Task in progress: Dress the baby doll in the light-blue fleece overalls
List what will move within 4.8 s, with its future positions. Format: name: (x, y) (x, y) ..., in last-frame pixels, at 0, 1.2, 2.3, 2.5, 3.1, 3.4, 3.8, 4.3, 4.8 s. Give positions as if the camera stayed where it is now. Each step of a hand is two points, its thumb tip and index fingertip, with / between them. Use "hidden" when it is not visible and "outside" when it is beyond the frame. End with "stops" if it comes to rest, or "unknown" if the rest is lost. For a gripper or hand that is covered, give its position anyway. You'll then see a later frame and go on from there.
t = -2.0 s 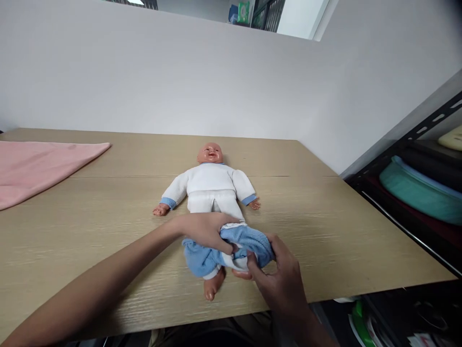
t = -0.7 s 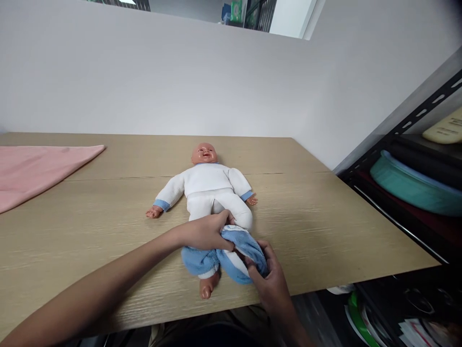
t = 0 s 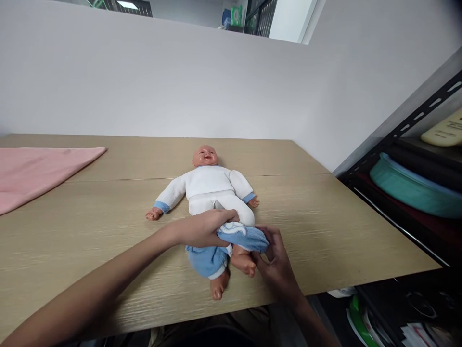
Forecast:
light-blue fleece overalls: (225, 245) (219, 224) (213, 206) (213, 201) (217, 209) (215, 206) (215, 209) (217, 204) (221, 209)
baby doll: (211, 193) (208, 187) (207, 173) (208, 170) (210, 174) (211, 172) (212, 174) (213, 169) (215, 173)
left hand: (228, 242)/(235, 231) (200, 225)/(196, 214) (195, 192)/(192, 193) (196, 177)/(197, 180) (187, 193)/(193, 190) (194, 193)/(198, 189) (188, 199)/(197, 190) (191, 190)/(198, 186) (190, 191)/(196, 190)
right hand: (252, 246)/(256, 229) (234, 202)/(235, 206) (225, 177)/(227, 183) (222, 172)/(223, 178) (238, 183)/(232, 181) (235, 182)/(230, 183) (237, 197)/(234, 195) (244, 186)/(235, 184) (245, 186)/(240, 192)

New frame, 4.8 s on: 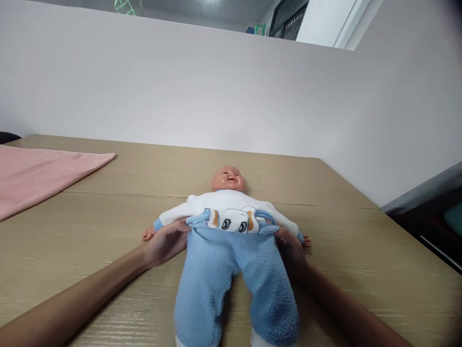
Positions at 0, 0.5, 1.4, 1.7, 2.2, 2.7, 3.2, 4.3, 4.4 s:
light-blue fleece overalls: (234, 258) (229, 248) (223, 240) (219, 237) (216, 230) (214, 239) (210, 241) (217, 237) (217, 236)
baby doll: (230, 204) (224, 196) (220, 193) (217, 200) (215, 198) (218, 202) stops
left hand: (194, 227)/(202, 224) (198, 213)/(201, 216) (186, 204)/(188, 208) (187, 207)/(189, 210) (187, 217)/(189, 214) (167, 213)/(168, 210) (171, 195)/(173, 197) (198, 188)/(197, 189) (200, 189)/(199, 191)
right hand: (269, 227)/(261, 232) (251, 214)/(250, 217) (251, 206)/(254, 200) (200, 190)/(194, 188) (188, 187)/(174, 180) (200, 197)/(181, 195) (192, 198)/(183, 203) (196, 192)/(199, 189) (194, 193)/(200, 189)

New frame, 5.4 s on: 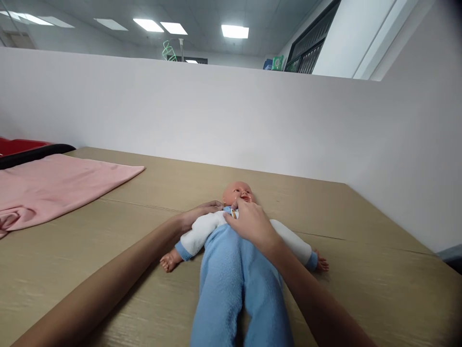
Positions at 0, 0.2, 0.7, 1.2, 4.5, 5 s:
light-blue fleece overalls: (240, 262) (241, 261) (242, 261) (244, 270) (243, 274) (242, 274)
right hand: (226, 212)/(231, 209) (226, 217)/(231, 212) (232, 220)/(240, 224) (307, 257)/(304, 253) unknown

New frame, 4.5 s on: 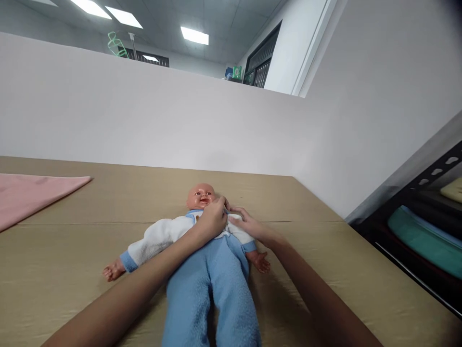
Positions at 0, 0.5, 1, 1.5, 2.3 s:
left hand: (221, 213)/(228, 210) (226, 213)/(226, 209) (190, 234)/(184, 238) (177, 246)/(173, 247) (173, 242)/(173, 241)

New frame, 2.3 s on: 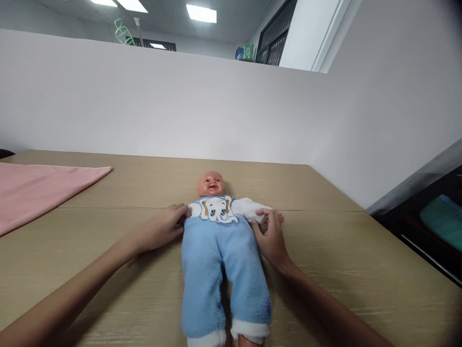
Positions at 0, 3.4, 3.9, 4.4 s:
light-blue fleece overalls: (222, 253) (160, 248) (165, 250) (171, 253)
baby doll: (216, 209) hidden hidden (186, 198)
right hand: (255, 219)/(258, 213) (194, 226)/(199, 229) (213, 215)/(214, 217) (220, 204)/(213, 200)

